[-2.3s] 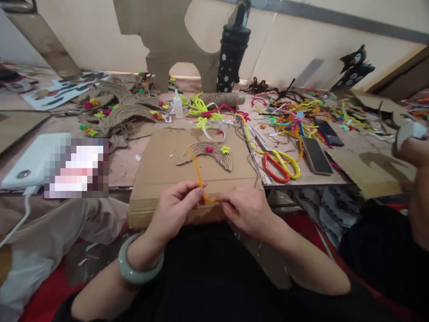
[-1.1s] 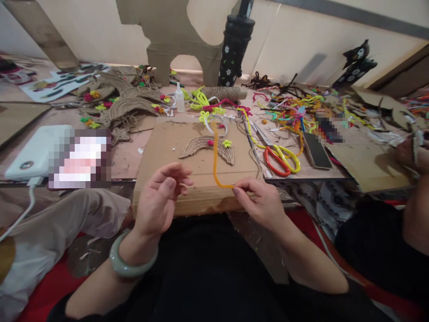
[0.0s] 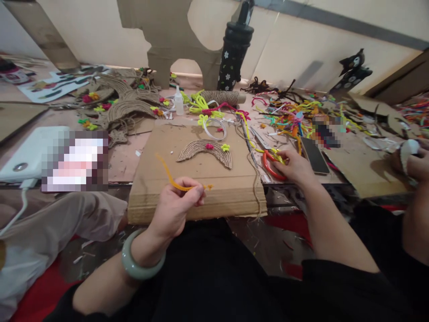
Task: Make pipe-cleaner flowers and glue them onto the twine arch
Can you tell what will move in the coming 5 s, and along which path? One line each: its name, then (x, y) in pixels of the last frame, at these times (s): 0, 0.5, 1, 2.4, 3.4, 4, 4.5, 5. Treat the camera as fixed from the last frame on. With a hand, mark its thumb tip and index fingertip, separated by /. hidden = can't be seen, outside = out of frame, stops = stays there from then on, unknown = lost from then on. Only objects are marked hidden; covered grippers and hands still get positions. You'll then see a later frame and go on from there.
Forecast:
orange pipe cleaner: (175, 184) (180, 184) (186, 180) (231, 189) (227, 213) (229, 196) (231, 205) (234, 215)
scissors with red and yellow handles: (272, 157) (281, 167) (303, 223) (276, 251) (269, 240) (268, 247) (281, 267) (282, 171)
left hand: (204, 188)/(200, 192) (211, 186)/(206, 191) (217, 183)/(212, 184) (260, 202)/(258, 206) (230, 193)/(235, 200) (225, 198)/(230, 206) (254, 217)/(256, 231) (233, 213)/(236, 224)
right hand: (273, 163)/(276, 156) (284, 173)/(289, 163) (275, 223)/(287, 200) (256, 256)/(254, 232) (248, 236)/(251, 225) (254, 253)/(256, 226) (262, 267)/(263, 243) (275, 179)/(281, 165)

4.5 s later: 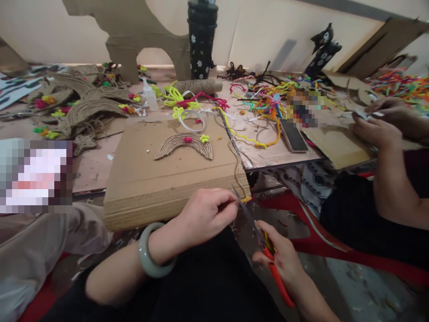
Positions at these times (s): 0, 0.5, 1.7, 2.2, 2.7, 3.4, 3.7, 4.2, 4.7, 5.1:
orange pipe cleaner: (208, 196) (211, 204) (132, 203) (136, 193) (153, 187) (165, 189) (160, 192) (161, 202) (163, 209) (166, 207)
scissors with red and yellow handles: (265, 246) (261, 154) (251, 145) stops
left hand: (233, 203)/(236, 217) (209, 203)/(215, 213) (143, 178)/(150, 187) (146, 171)/(149, 176) (148, 183)/(151, 180) (153, 193)/(158, 192) (153, 197)/(154, 197) (157, 203)/(158, 201) (155, 205)/(158, 204) (165, 209)/(166, 209)
right hand: (249, 249)/(250, 227) (257, 164)/(262, 149) (191, 145)/(191, 149) (211, 200)/(205, 197) (163, 191)/(161, 196) (175, 187)/(173, 194) (169, 193)/(163, 198) (165, 202)/(161, 209) (169, 208)/(168, 215) (172, 207)/(170, 214)

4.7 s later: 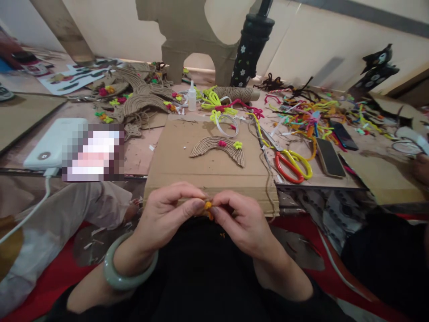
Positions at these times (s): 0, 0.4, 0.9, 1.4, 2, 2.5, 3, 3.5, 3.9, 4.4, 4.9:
orange pipe cleaner: (208, 207) (210, 206) (208, 200) (210, 209) (218, 211) (217, 205) (217, 209) (211, 198) (211, 199) (210, 201) (210, 205)
left hand: (202, 202)/(208, 202) (209, 208)/(211, 209) (202, 197)/(203, 198) (201, 206)/(209, 206) (212, 210)/(218, 211) (218, 200)/(214, 211) (214, 209)/(218, 208) (204, 199)/(205, 203) (207, 204)/(209, 207) (205, 203)/(209, 206) (208, 204)/(207, 212)
right hand: (212, 208)/(210, 214) (213, 207)/(212, 214) (207, 203)/(208, 206) (211, 207)/(211, 210) (218, 212)/(217, 218) (223, 207)/(219, 213) (218, 207)/(218, 214) (216, 199)/(213, 199) (214, 201)/(211, 208) (213, 204)/(210, 207) (221, 207)/(212, 212)

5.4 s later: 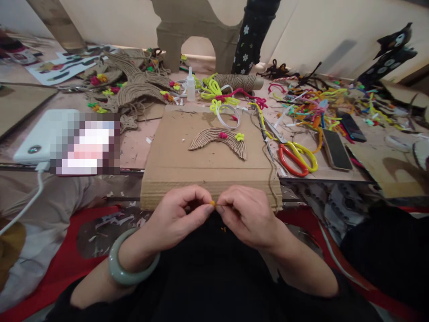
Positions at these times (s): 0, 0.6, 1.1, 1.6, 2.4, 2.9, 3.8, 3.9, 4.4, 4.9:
orange pipe cleaner: (212, 204) (208, 196) (209, 194) (208, 195) (209, 194) (206, 197) (217, 203) (220, 204) (211, 189) (210, 194)
left hand: (212, 205)/(210, 212) (201, 195)/(205, 196) (203, 194)/(206, 198) (203, 197)/(206, 198) (205, 195)/(207, 198) (209, 197)/(206, 201) (218, 205)/(216, 208) (212, 204)/(218, 209) (209, 191)/(207, 191) (209, 198)/(211, 197)
right hand: (221, 204)/(221, 213) (212, 202)/(206, 199) (210, 200)/(205, 204) (212, 199)/(206, 202) (212, 195)/(209, 199) (219, 199)/(208, 202) (225, 203)/(224, 210) (224, 203)/(224, 209) (213, 197)/(207, 196) (217, 199)/(213, 203)

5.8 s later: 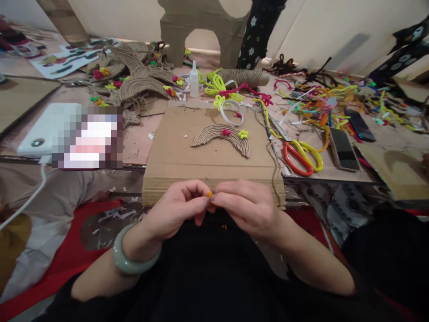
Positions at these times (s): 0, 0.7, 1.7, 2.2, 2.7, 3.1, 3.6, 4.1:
orange pipe cleaner: (210, 195) (218, 198) (213, 194) (214, 195) (211, 196) (214, 200) (221, 208) (222, 202)
left hand: (214, 199)/(210, 202) (211, 199)/(221, 202) (211, 195)/(209, 198) (211, 195)/(210, 199) (210, 196)/(208, 199) (220, 196)/(211, 202) (226, 202)/(218, 206) (217, 203)/(218, 206)
right hand: (222, 200)/(211, 203) (219, 197)/(223, 203) (221, 194)/(218, 198) (220, 195)/(217, 197) (218, 198)/(215, 207) (226, 208)/(217, 206) (230, 214)/(226, 209) (229, 200)/(226, 205)

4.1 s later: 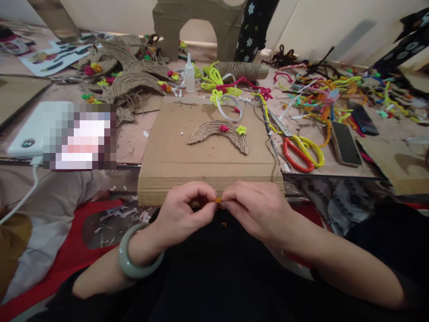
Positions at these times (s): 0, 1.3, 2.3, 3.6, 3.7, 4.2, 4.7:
orange pipe cleaner: (219, 201) (214, 193) (211, 193) (214, 196) (214, 189) (222, 172) (227, 148)
left hand: (214, 202)/(215, 205) (213, 200)/(218, 183) (212, 199)/(211, 193) (209, 196)/(211, 203) (207, 193)/(208, 198) (207, 184)/(207, 188) (193, 179)/(195, 183)
right hand: (226, 199)/(223, 204) (216, 193)/(220, 199) (217, 196)/(212, 202) (215, 194)/(216, 196) (214, 192)/(214, 192) (232, 176)/(228, 182) (239, 144)/(247, 140)

